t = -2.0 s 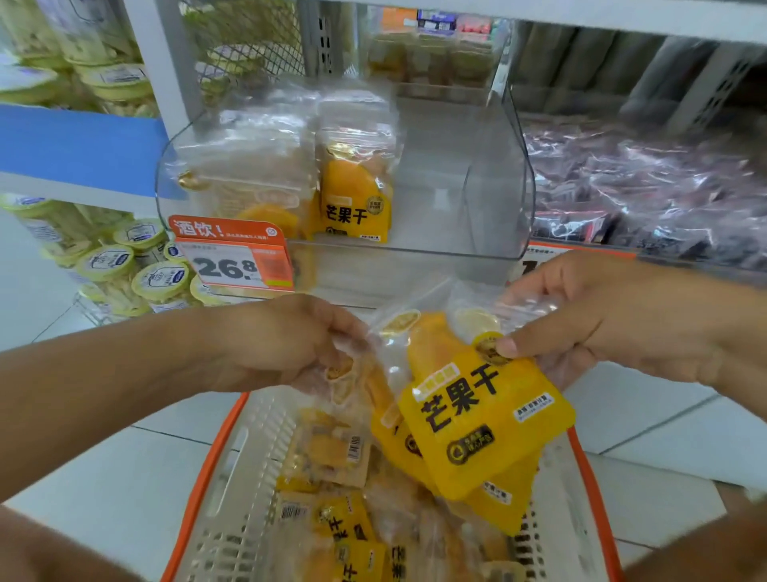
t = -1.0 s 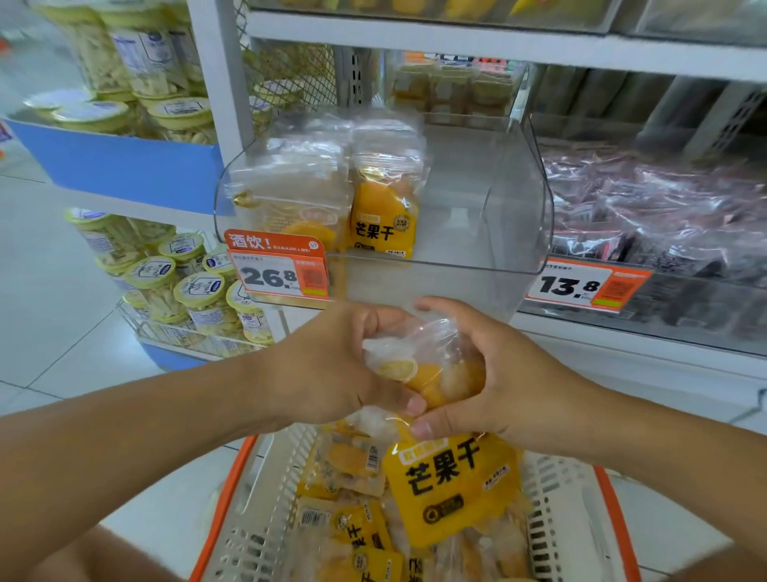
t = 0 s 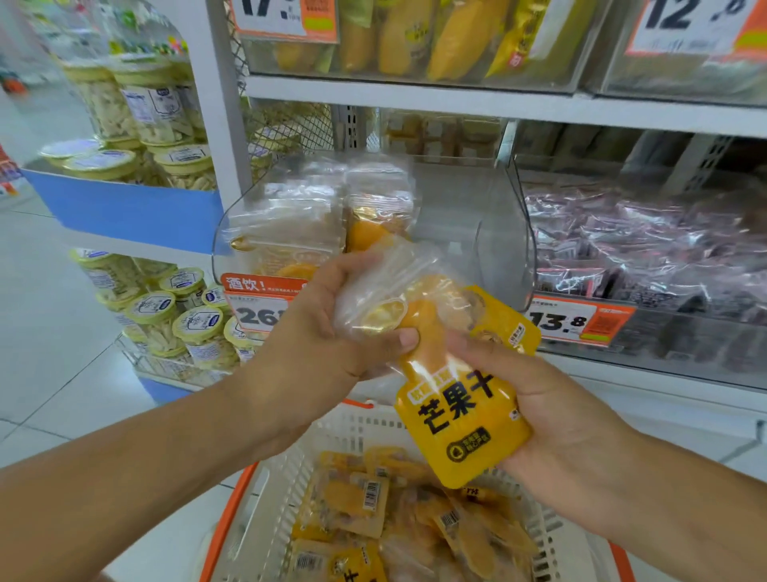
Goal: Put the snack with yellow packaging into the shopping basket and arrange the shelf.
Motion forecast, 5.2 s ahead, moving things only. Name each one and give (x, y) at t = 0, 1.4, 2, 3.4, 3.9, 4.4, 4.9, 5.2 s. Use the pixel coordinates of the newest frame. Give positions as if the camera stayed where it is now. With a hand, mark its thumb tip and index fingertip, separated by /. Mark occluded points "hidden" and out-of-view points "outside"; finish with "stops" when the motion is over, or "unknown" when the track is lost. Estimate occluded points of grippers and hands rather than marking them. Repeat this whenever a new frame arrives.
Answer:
bunch of yellow dried mango packets: (441, 366) (397, 264) (383, 275) (377, 264) (376, 260) (380, 277) stops
left hand: (411, 346)/(395, 260) (402, 244)/(411, 207) (371, 261)/(369, 201) (335, 220)/(356, 181) (339, 234)/(344, 188) (388, 190)/(382, 182) (360, 578)/(356, 512) outside/(337, 544)
right hand: (442, 346)/(416, 321) (398, 281)/(413, 265) (376, 286)/(376, 278) (366, 289)/(419, 197) (372, 291)/(419, 235) (404, 273)/(421, 230) outside/(479, 558) outside/(483, 579)

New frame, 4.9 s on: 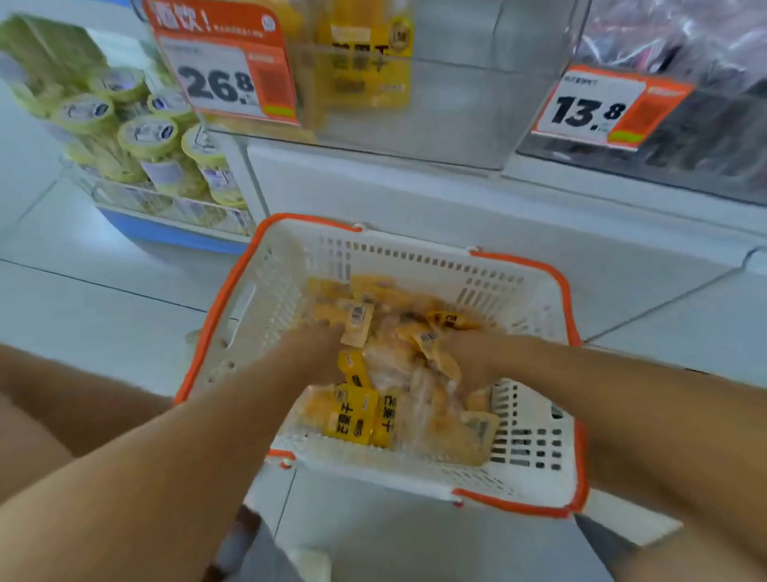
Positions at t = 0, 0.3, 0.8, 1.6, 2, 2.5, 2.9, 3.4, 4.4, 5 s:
bunch of yellow dried mango packets: hidden hidden (449, 316) (385, 318) (394, 324) (393, 396) (398, 408) (344, 345) (407, 261) outside
left hand: (346, 377)/(342, 330) (331, 407)/(324, 355) (334, 324)/(339, 321) (358, 345)/(367, 340) (363, 292)/(381, 316) (398, 387)/(388, 398) (382, 398)/(386, 406) (352, 364)/(352, 364) (348, 166)/(420, 217) outside
right hand: (451, 402)/(453, 364) (460, 384)/(453, 380) (468, 310)/(464, 317) (441, 322)/(431, 319) (431, 338)/(428, 336) (423, 375)/(416, 372) (418, 370)/(407, 364) (439, 424)/(437, 415) (400, 204)/(427, 172) outside

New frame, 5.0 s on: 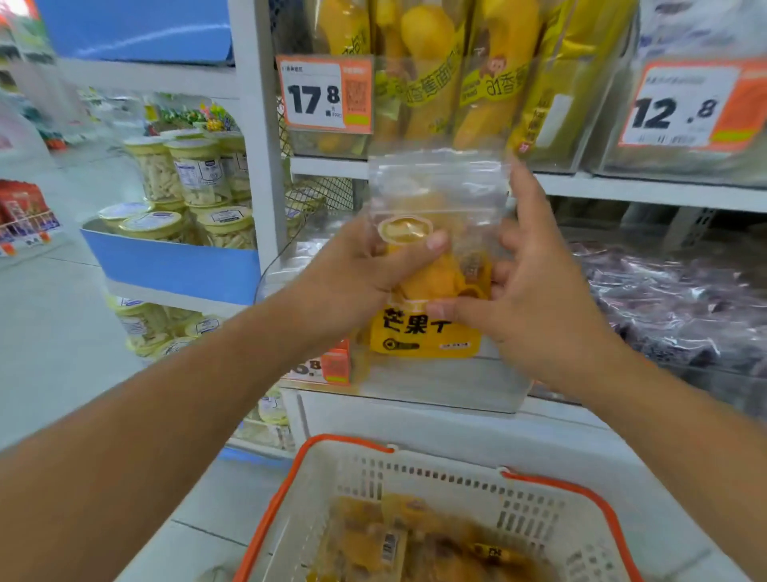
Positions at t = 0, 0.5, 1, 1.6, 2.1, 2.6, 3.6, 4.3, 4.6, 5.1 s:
bunch of yellow dried mango packets: (431, 264) (405, 308) (394, 326) (392, 323) (395, 339) (389, 349) (394, 342) (387, 352) (387, 352) (391, 346)
left hand: (441, 238)/(453, 251) (418, 324)/(404, 260) (388, 321)/(363, 250) (363, 317)/(360, 281) (347, 303)/(331, 298) (352, 299)/(334, 290) (324, 311)/(313, 294) (312, 318)/(304, 274) (312, 313)/(301, 302) (386, 322)/(372, 282)
right hand: (421, 316)/(494, 154) (416, 326)/(431, 294) (400, 337)/(422, 336) (394, 340)/(402, 323) (424, 358)/(430, 346) (428, 326)/(406, 313) (399, 304)/(426, 278) (327, 295)/(316, 290) (335, 325)/(329, 333) (402, 328)/(436, 320)

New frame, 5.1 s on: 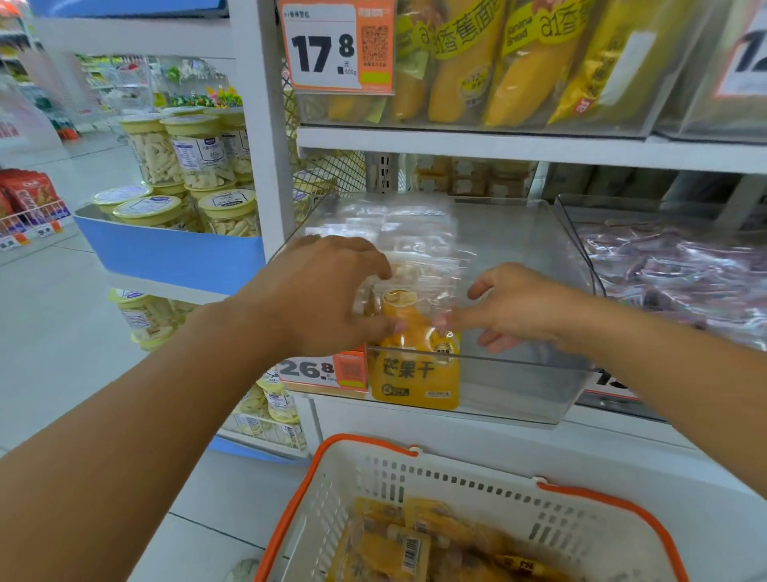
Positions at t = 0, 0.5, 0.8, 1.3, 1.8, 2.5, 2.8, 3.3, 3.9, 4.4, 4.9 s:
bunch of yellow dried mango packets: (415, 348) (410, 337) (413, 337) (410, 321) (413, 341) (422, 441) stops
bunch of yellow dried mango packets: hidden hidden hidden hidden hidden hidden hidden outside outside outside (462, 581)
left hand: (411, 322)/(392, 273) (397, 322)/(379, 252) (385, 330)/(387, 268) (386, 317)/(389, 268) (407, 305)/(403, 238) outside outside (410, 563)/(400, 561) outside outside/(402, 570) (469, 543)/(467, 520)
right hand: (428, 326)/(465, 316) (401, 368)/(416, 325) (410, 378)/(431, 341) (410, 356)/(438, 338) (426, 346)/(464, 289) outside/(470, 581) outside outside (474, 556)/outside outside outside/(536, 555)

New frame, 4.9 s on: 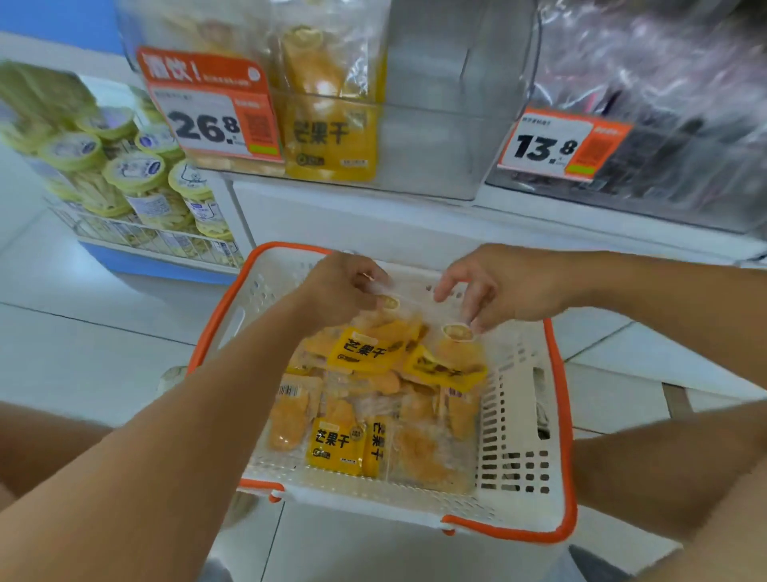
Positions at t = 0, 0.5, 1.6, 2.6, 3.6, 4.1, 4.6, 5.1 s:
bunch of yellow dried mango packets: (378, 334) (408, 119) (347, 126) (343, 162) (341, 171) (335, 168) (321, 134) (321, 134)
left hand: (385, 307)/(385, 292) outside (341, 55)/outside (358, 90)/outside (350, 59)/(356, 4) (342, 72)/(346, 11) (402, 269)/(407, 249) (333, 397)/(317, 364)
right hand: (472, 334)/(436, 304) outside (349, 89)/(343, 58) (382, 73)/(348, 63) (366, 126)/(374, 136) (364, 100)/(392, 135) (436, 324)/(434, 316) (424, 384)/(422, 359)

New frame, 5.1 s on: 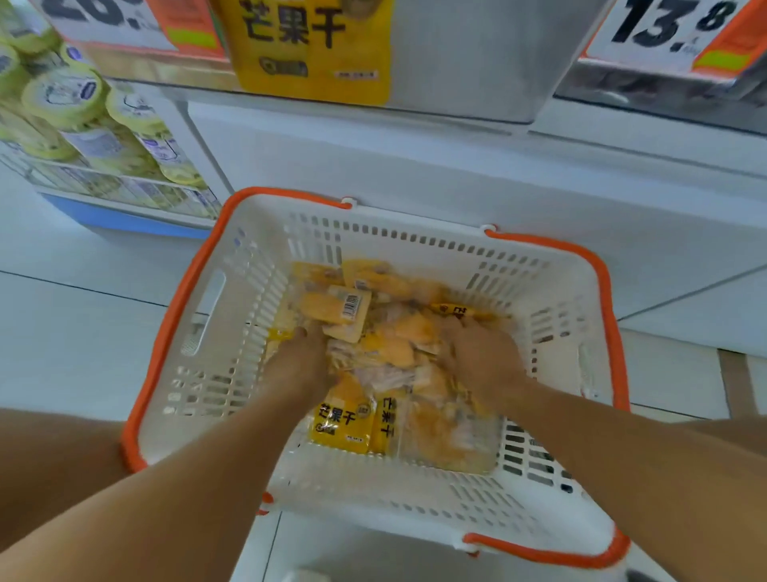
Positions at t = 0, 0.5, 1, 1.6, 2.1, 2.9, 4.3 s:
bunch of yellow dried mango packets: hidden (425, 309) (421, 352) (427, 353) (403, 356) (388, 346) (353, 196)
left hand: (338, 372)/(319, 335) (341, 284)/(341, 298) (373, 318)/(374, 330) (359, 265)/(396, 302) (360, 311)/(370, 316) (406, 328)/(358, 312) (136, 91)/(297, 100)
right hand: (443, 358)/(441, 328) (429, 277)/(429, 284) (428, 312)/(422, 317) (441, 335)/(436, 338) (405, 337)/(402, 340) (479, 315)/(464, 290) (442, 137)/(481, 54)

